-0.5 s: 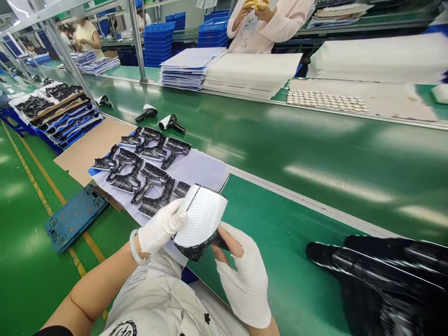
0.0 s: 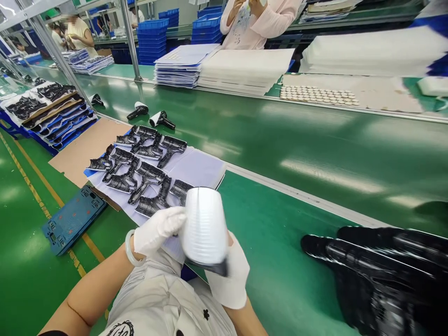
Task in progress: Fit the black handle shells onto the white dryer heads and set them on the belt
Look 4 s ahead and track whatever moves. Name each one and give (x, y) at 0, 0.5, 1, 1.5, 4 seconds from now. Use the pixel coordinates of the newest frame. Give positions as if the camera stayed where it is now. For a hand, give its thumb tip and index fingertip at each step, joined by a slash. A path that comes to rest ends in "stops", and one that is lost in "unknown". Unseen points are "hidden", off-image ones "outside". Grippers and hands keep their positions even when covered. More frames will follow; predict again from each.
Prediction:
black and white dryer shell half: (209, 233) (214, 255) (227, 235) (223, 248) (243, 252)
black and white dryer shell half: (193, 235) (203, 261) (214, 242) (212, 254) (218, 263)
left hand: (191, 219)/(204, 216) (220, 281)/(216, 205) (202, 244)/(198, 190) (209, 254)/(197, 193) (222, 284)/(209, 202)

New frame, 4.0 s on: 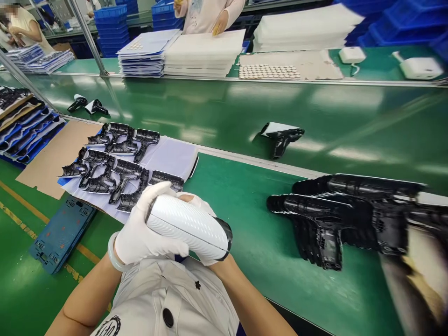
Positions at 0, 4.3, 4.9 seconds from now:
black and white dryer shell half: (195, 222) (131, 112) (131, 112)
black and white dryer shell half: (188, 238) (130, 115) (130, 115)
black and white dryer shell half: (145, 141) (155, 182) (146, 191)
black and white dryer shell half: (123, 146) (143, 182) (155, 214)
left hand: (189, 255)/(171, 185) (142, 180)/(157, 182) (154, 187)/(170, 184)

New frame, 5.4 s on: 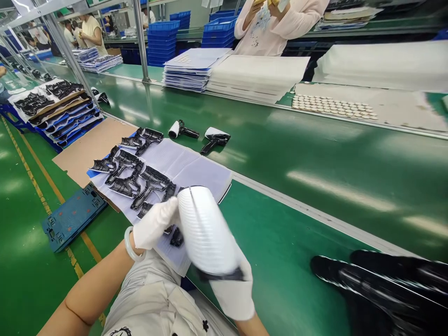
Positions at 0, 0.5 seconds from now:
black and white dryer shell half: (212, 233) (208, 263)
black and white dryer shell half: (196, 238) (198, 268)
left hand: (183, 198)/(198, 210) (217, 283)/(211, 214)

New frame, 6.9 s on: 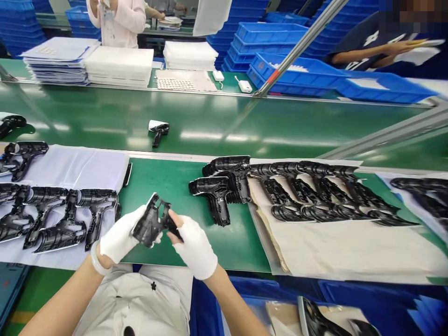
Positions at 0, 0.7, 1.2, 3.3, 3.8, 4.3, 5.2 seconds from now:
black and white dryer shell half: (155, 222) (197, 189) stops
black and white dryer shell half: (97, 205) (97, 205) (97, 204) (91, 225) (82, 250) (89, 222) (80, 236)
black and white dryer shell half: (61, 232) (61, 232) (67, 228) (104, 246) (104, 252) (110, 226) (106, 237)
left hand: (148, 205)/(159, 214) (46, 226)/(54, 225) (62, 232)/(71, 247) (87, 229)/(105, 213) (102, 257)/(99, 194) (95, 242)/(79, 197) (82, 214)/(86, 193)
right hand: (173, 231)/(167, 211) (179, 206)/(183, 199) (108, 212)/(113, 221) (122, 224)/(109, 213) (111, 228)/(97, 266) (135, 222)/(119, 261) (103, 271)/(102, 280)

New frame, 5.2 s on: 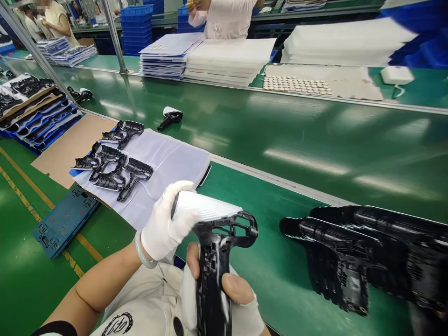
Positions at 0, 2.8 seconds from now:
black and white dryer shell half: (216, 233) (226, 235)
black and white dryer shell half: (207, 238) (217, 249)
left hand: (198, 207)/(191, 185) (221, 272)/(203, 189)
right hand: (222, 279)/(193, 276) (202, 214)/(198, 215)

